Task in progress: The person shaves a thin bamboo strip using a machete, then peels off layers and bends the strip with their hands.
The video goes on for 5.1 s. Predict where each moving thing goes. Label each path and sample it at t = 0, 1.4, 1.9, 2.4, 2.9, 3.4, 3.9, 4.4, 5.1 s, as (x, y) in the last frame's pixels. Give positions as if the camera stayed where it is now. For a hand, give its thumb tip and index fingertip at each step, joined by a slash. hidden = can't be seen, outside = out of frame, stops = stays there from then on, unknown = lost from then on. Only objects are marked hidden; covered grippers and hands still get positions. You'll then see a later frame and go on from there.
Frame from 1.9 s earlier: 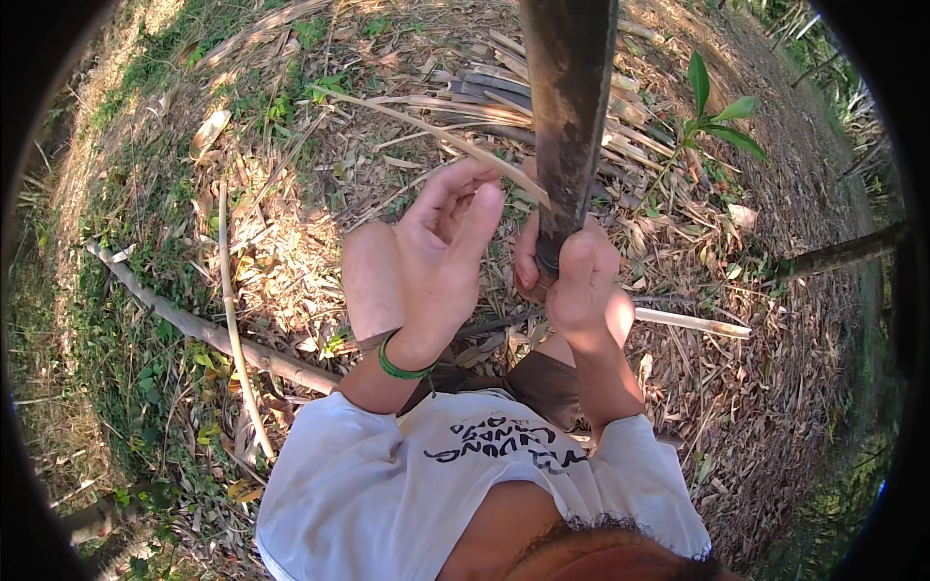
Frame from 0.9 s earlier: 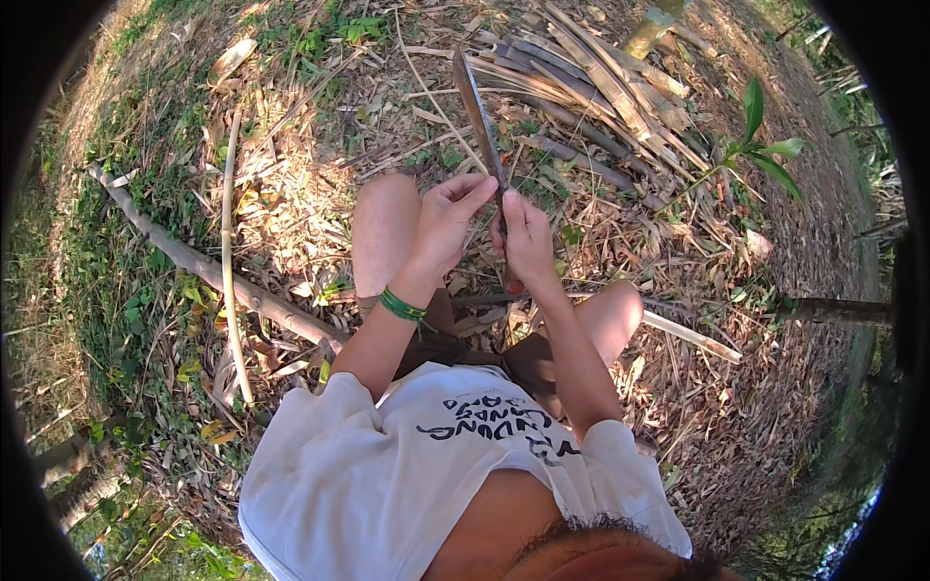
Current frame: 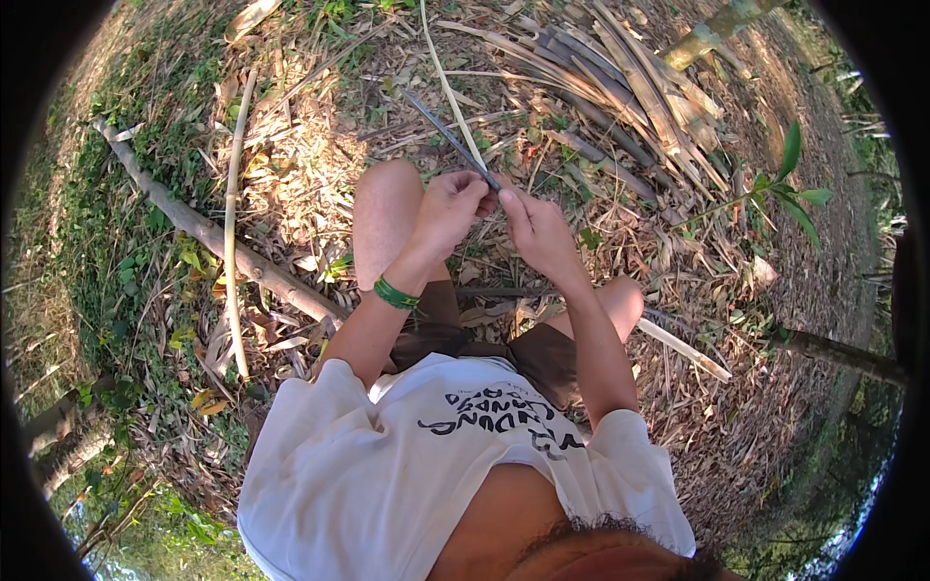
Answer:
machete with reddish handle: (472, 163) (477, 190) (558, 221) (526, 217) (511, 204) (499, 207) (492, 204) (511, 158) (463, 96)
long thin bamboo strip: (448, 90) (512, 111) (510, 110) (514, 138) (510, 141) (495, 143) (493, 145) (504, 162) (410, 145)
left hand: (482, 182)/(493, 186) (484, 192)/(499, 197) (465, 181)/(488, 177) (483, 221)/(493, 219) (480, 230)/(501, 231) (491, 245)/(499, 254) (484, 235)/(492, 250) (481, 282)/(484, 300) (319, 306)/(316, 328)
right hand: (505, 196)/(495, 178) (511, 229)/(517, 188) (581, 258)/(593, 223) (550, 243)/(563, 206) (518, 220)/(537, 202) (511, 221)/(522, 194) (504, 220)/(515, 183) (519, 171)/(532, 139) (465, 106)/(485, 109)

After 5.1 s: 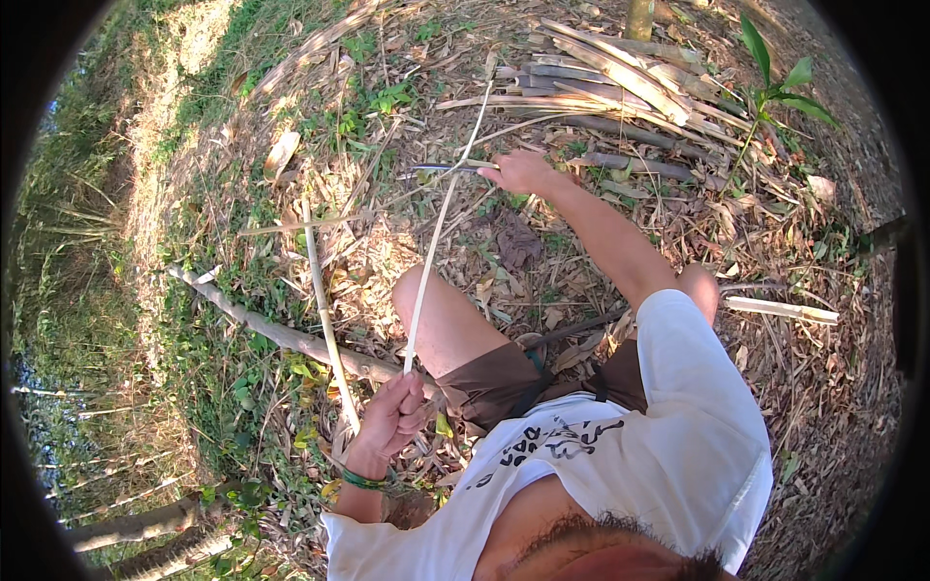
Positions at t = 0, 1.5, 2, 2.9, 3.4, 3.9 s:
machete with reddish handle: (478, 164) (425, 134) (448, 148) (480, 102) (494, 111) (481, 108)
long thin bamboo strip: (440, 225) (371, 164) (392, 182) (381, 111) (440, 101) (499, 108)
pale split bamboo sliver: hidden (466, 37) (379, 31) (554, 39) (650, 87) outside
left hand: (408, 374)/(409, 392) (228, 300)/(300, 254) (236, 275)/(316, 244) (180, 233)/(287, 164) (189, 184)/(345, 135) (225, 178)/(378, 136)
right hand: (482, 173)/(503, 167) (438, 128)/(453, 181) (459, 169)/(491, 203) (498, 106)/(497, 155) (513, 143)/(515, 181) (507, 140)/(497, 179)

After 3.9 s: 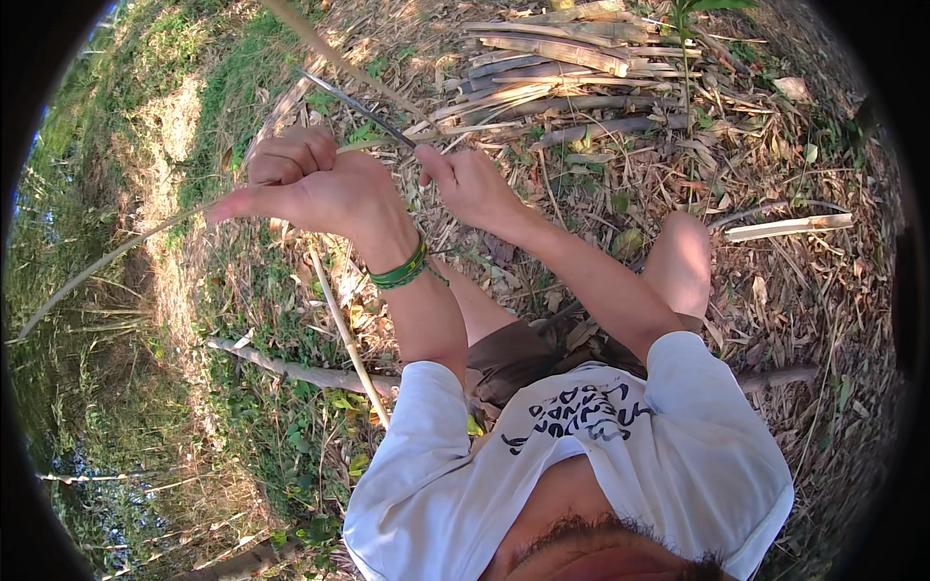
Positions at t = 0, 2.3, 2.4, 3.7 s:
machete with reddish handle: (395, 134) (548, 148) (560, 103) (570, 162)
long thin bamboo strip: (349, 147) (471, 41) (482, 34) (450, 6)
pale split bamboo sliver: (334, 58) (549, 51) (582, 51) (632, 78)
right hand: (419, 153)/(435, 186) (573, 171)/(585, 182) (576, 133)/(589, 141) (582, 188)/(593, 192)

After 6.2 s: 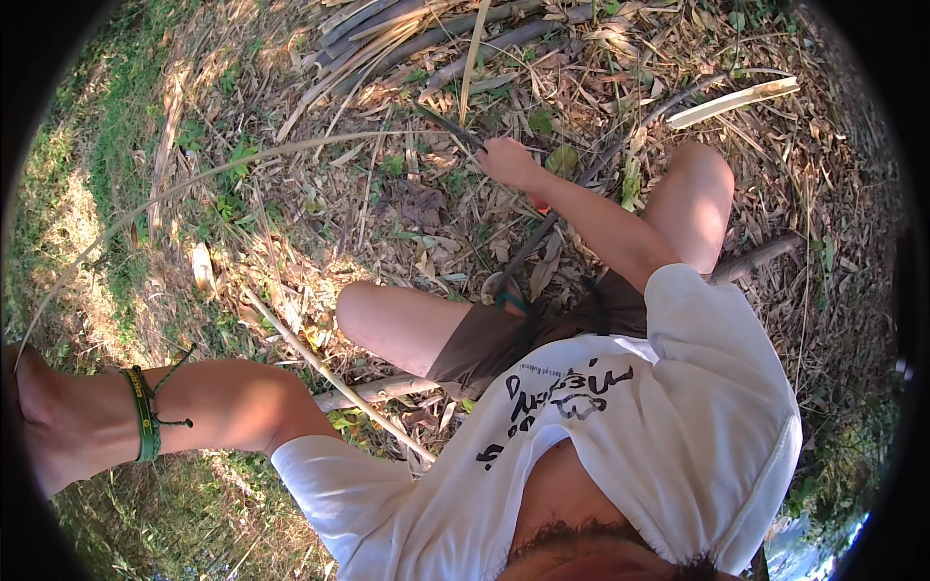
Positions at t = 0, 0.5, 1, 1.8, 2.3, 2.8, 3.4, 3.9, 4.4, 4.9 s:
machete with reddish handle: (471, 141) (480, 146) (483, 154) (453, 152) (486, 141) (497, 135) (459, 93) (487, 125) (507, 164) (486, 110)
long thin bamboo strip: hidden hidden (206, 157) (288, 119) (292, 100) (298, 111) (294, 110) (274, 129) (297, 102) (280, 87)
pale split bamboo sliver: hidden hidden (485, 68) (456, 51) (479, 53) (499, 53) (491, 51) (531, 43) stops
right hand: (474, 157)/(486, 163) (489, 164)/(502, 171) (493, 165)/(511, 180) (490, 169)/(501, 172) (496, 155)/(504, 158) (507, 149)/(515, 158) (472, 132)/(480, 139) (495, 133)/(512, 137) (515, 176)/(526, 189) (485, 140)/(490, 137)

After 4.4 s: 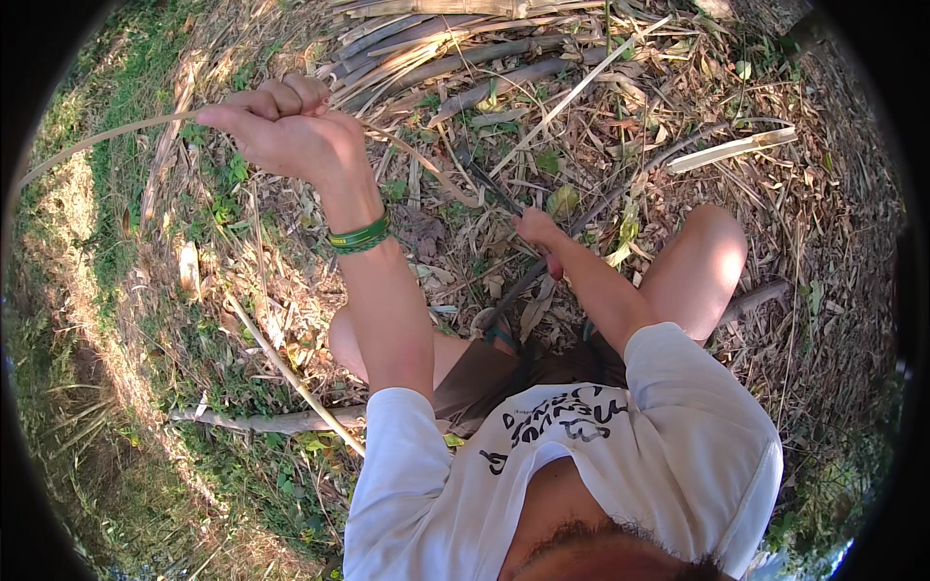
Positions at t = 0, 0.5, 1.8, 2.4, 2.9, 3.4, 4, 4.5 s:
machete with reddish handle: (507, 200) (495, 146) (517, 219) (510, 214) (509, 208) (517, 209) (507, 211) (514, 219)
long thin bamboo strip: (327, 109) (313, 90) (360, 104) (334, 146) (264, 241) (263, 192) (272, 171) (290, 157)
left hand: (187, 125)/(262, 116) (159, 153)/(240, 119) (145, 119)/(228, 98) (132, 142)/(213, 126) (113, 312)/(186, 268) (127, 322)/(184, 267) (119, 275)/(191, 213) (117, 269)/(190, 209)
right hand: (514, 214)/(524, 227) (492, 175)/(496, 173) (517, 231)/(527, 232) (515, 209)/(533, 225) (519, 208)/(539, 219) (512, 218)/(529, 234) stops

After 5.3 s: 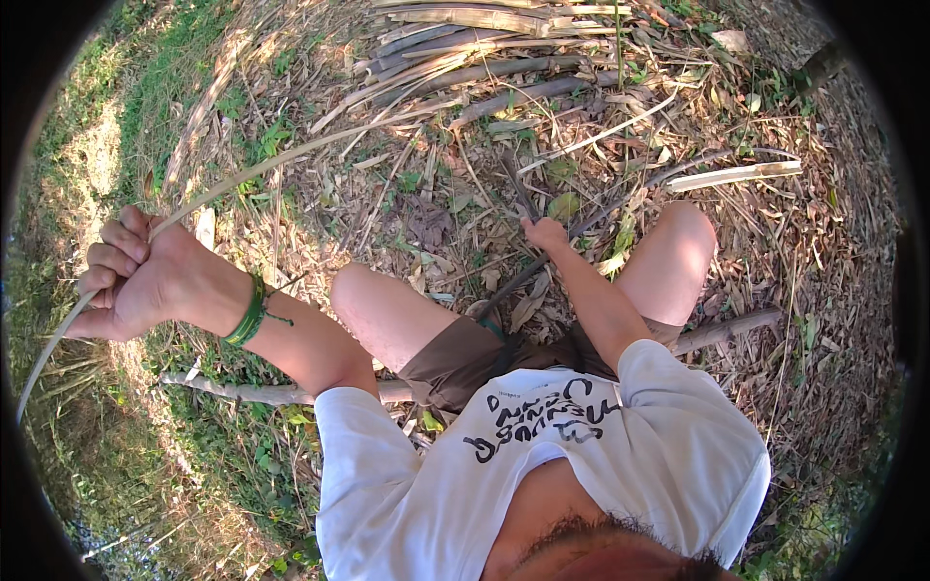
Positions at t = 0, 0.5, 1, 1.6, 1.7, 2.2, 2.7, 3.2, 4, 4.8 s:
machete with reddish handle: (526, 206) (529, 219) (529, 219) (529, 219) (529, 219) (529, 219) (529, 219) (529, 219) (513, 199) (505, 201)
long thin bamboo strip: (247, 174) (329, 220) (340, 208) (322, 193) (329, 178) (130, 115) (320, 62) (327, 58) (140, 220) hidden
left hand: (73, 353)/(117, 295) (139, 396)/(168, 379) (139, 401)/(169, 384) (108, 348)/(128, 335) (107, 331)/(124, 319) (137, 141)/(179, 153) (314, 101)/(317, 125) (307, 56)/(272, 22) unknown
right hand: (517, 210)/(534, 224) (561, 97)/(574, 89) (544, 106)/(553, 102) (539, 108)/(541, 115) (543, 104)/(545, 109) outside outside (357, 11)/outside (511, 208)/(526, 196) (501, 212)/(516, 216)

